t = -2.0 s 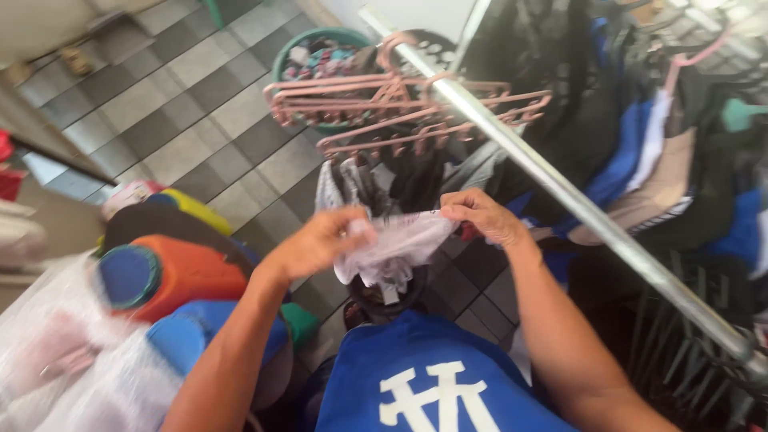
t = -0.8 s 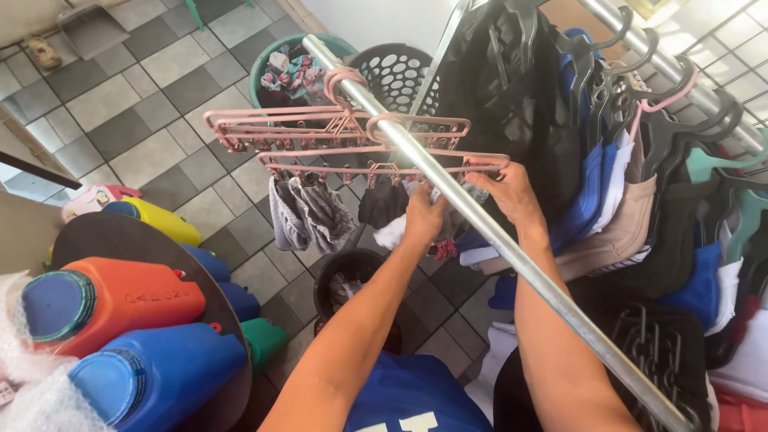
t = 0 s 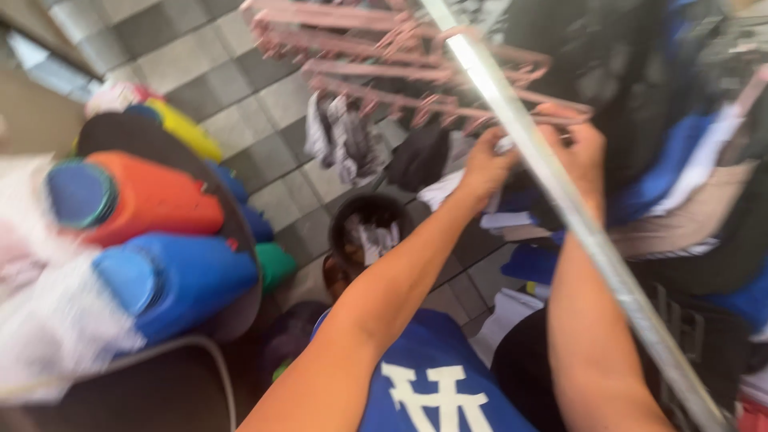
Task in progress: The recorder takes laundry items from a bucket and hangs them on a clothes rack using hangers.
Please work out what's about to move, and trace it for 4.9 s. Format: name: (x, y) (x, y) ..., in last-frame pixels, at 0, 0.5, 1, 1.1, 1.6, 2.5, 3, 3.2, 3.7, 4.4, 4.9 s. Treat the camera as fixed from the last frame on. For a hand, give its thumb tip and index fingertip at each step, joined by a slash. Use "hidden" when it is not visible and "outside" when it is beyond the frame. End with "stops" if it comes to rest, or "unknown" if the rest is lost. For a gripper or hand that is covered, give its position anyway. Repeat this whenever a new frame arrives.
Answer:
pink clip hanger: (446, 96) (444, 53) stops
pale lilac-white underwear: (454, 182) (484, 129) stops
navy underwear with red waistband: hidden hidden hidden hidden hidden hidden (376, 211) (377, 221) (374, 233) (354, 232) (302, 221)
left hand: (513, 149)/(510, 132) (410, 271)/(405, 267) (368, 229)/(369, 230) (371, 225)/(372, 227) (375, 218)/(375, 219) (393, 222)/(392, 225) (379, 221)/(375, 223) (378, 225)/(373, 228) (394, 239)/(377, 239) (369, 234)/(370, 246) (322, 240)/(298, 224)
right hand: (536, 130)/(536, 116) (421, 238)/(423, 236) (377, 221)/(378, 205) (368, 220)/(369, 195) (395, 208)/(384, 198) (376, 199)/(378, 180) (390, 225)/(397, 216) (395, 238)/(392, 227) (387, 204)/(386, 202) (383, 205)/(385, 204) (403, 186)/(390, 183)

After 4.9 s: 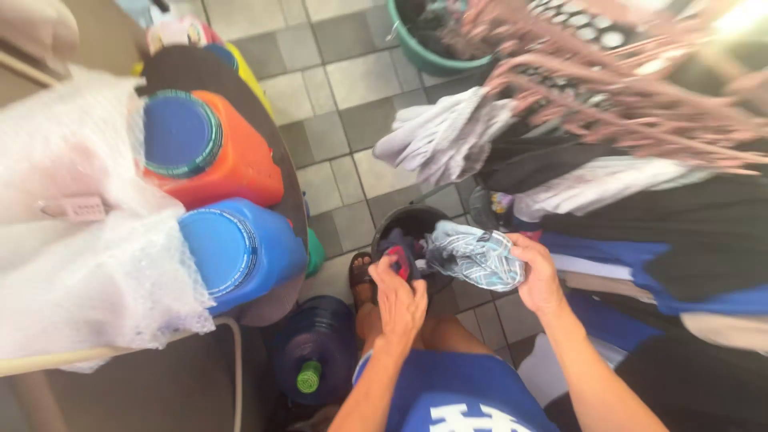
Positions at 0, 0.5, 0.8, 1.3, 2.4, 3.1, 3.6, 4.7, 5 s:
pink clip hanger: (624, 114) (624, 114) (624, 114) (624, 114) (680, 152) (766, 163) (766, 163) (656, 131) (633, 126)
navy underwear with red waistband: (401, 256) (377, 257) (361, 217) hidden hidden (425, 259) (440, 235) (571, 184) (571, 189)
light blue patterned underwear: (476, 256) (518, 267) (537, 273) (547, 247) (491, 197) (494, 171) stops
left hand: (416, 281)/(397, 257) (398, 239)/(401, 231) (444, 251)/(485, 234) (536, 211)/(522, 211) (516, 149)/(512, 138) (483, 256)/(488, 215) (400, 256)/(378, 235) (605, 188)/(587, 184) (620, 203)/(600, 195)
right hand: (518, 251)/(499, 242) (641, 283)/(638, 253) (639, 283)/(620, 268) (621, 230)/(608, 211) (562, 143)/(571, 117) (484, 267)/(485, 234) (547, 259)/(559, 239) (708, 194)/(734, 164) (712, 189)/(730, 169)

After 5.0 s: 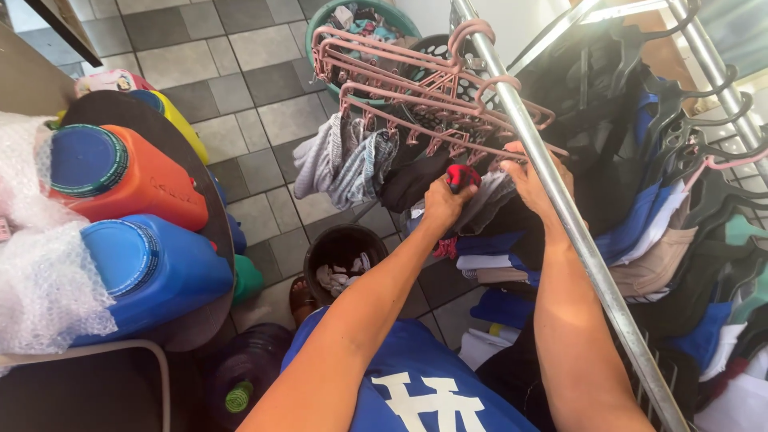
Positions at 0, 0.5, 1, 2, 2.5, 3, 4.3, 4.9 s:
pink clip hanger: (450, 122) (437, 124) (435, 119) (471, 123) stops
navy underwear with red waistband: (460, 182) (461, 184) (453, 208) (469, 179) stops
small white garment: hidden hidden hidden (367, 276) (367, 276) (401, 250) (373, 254) (361, 273)
left hand: (474, 186)/(462, 181) (473, 182)/(473, 178) (455, 248)/(435, 231) (371, 278)/(366, 273) (379, 287)/(374, 292) (376, 272)/(367, 273) stops
right hand: (501, 163)/(510, 147) (494, 169)/(502, 156) (497, 170)/(503, 152) (388, 258)/(386, 249) (360, 278)/(353, 245) (389, 234)/(385, 237) (372, 253)/(379, 248) (370, 253)/(372, 253)

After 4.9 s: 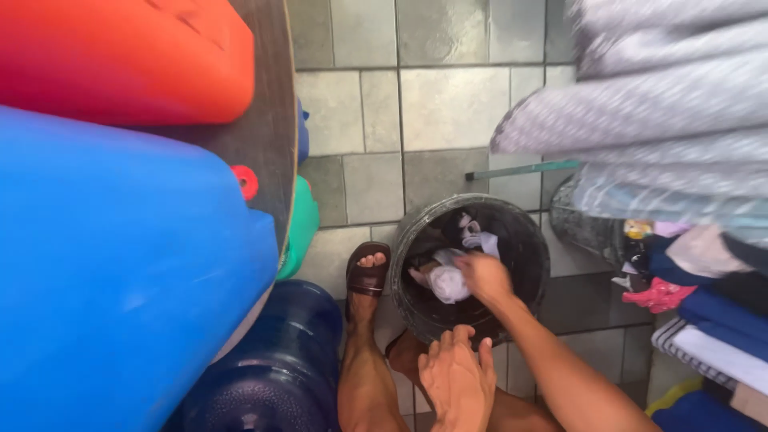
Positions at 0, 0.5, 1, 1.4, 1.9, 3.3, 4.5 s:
grey Hanes underwear with black waistband: (454, 259) (505, 367) outside outside hidden hidden outside
left hand: (486, 342)/(470, 330) (462, 358)/(401, 329) outside unknown
right hand: (460, 267)/(462, 264) outside outside outside unknown

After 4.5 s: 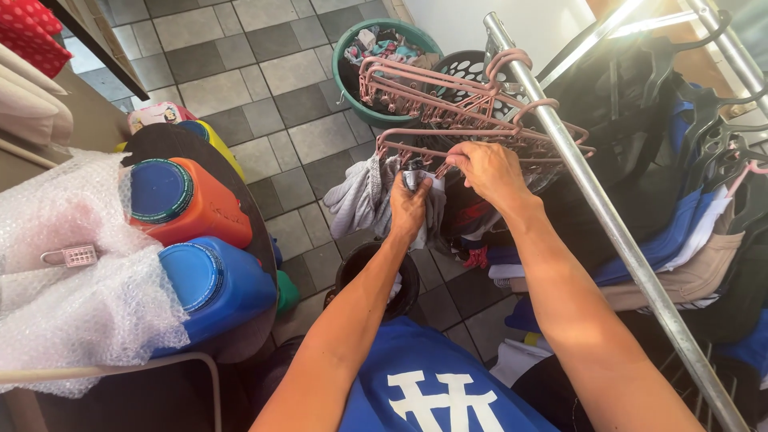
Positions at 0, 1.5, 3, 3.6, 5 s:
pink clip hanger: (486, 144) (479, 121) stops
grey Hanes underwear with black waistband: (420, 204) (393, 228) (424, 194) stops
small white garment: (380, 284) (380, 284) (380, 284) (381, 275) (392, 299)
left hand: (430, 178)/(425, 173) (378, 268)/(364, 260) (375, 297)/(370, 290) (368, 304)/(366, 300) (335, 285)/(363, 288)
right hand: (448, 158)/(452, 158) (409, 247)/(402, 244) (393, 294)/(393, 288) (390, 273)/(387, 269) (463, 247)/(426, 257)

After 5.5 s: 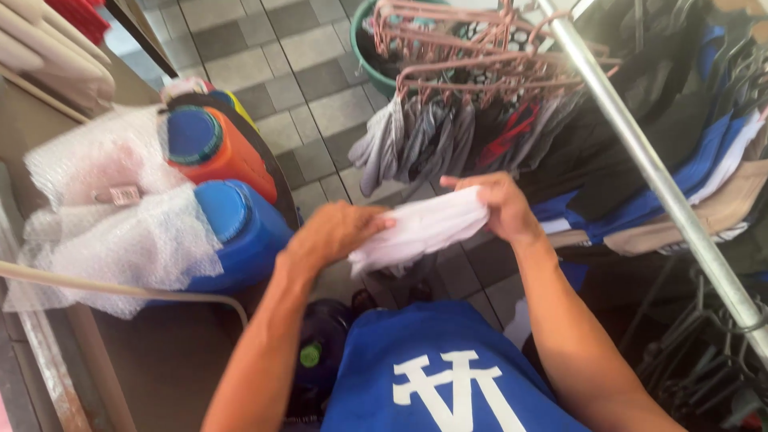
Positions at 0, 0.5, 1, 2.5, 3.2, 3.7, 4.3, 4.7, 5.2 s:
pink clip hanger: (510, 72) (510, 72) (510, 72) (510, 72) (510, 72) (510, 72) (510, 72) (498, 122) (572, 255)
small white garment: (420, 230) (390, 234) (441, 245) (419, 251) hidden hidden hidden hidden hidden
black and white socks: hidden hidden hidden (430, 235) (420, 241) (413, 242) (386, 191) (383, 170) (460, 179)
left hand: (390, 227)/(392, 212) (357, 236)/(356, 205) (426, 247)/(427, 231) (413, 265)/(414, 261) (414, 245)/(410, 247) (415, 235)/(411, 233) (412, 162)/(411, 160) (408, 133)/(405, 130) (507, 136)/(505, 140)
right hand: (473, 197)/(457, 209) (418, 224)/(423, 221) (459, 232)/(452, 231) (434, 245)/(430, 237) (432, 248)/(432, 242) (444, 245)/(442, 238) (532, 73)/(517, 74) (558, 104)/(540, 113) (631, 238)/(614, 237)

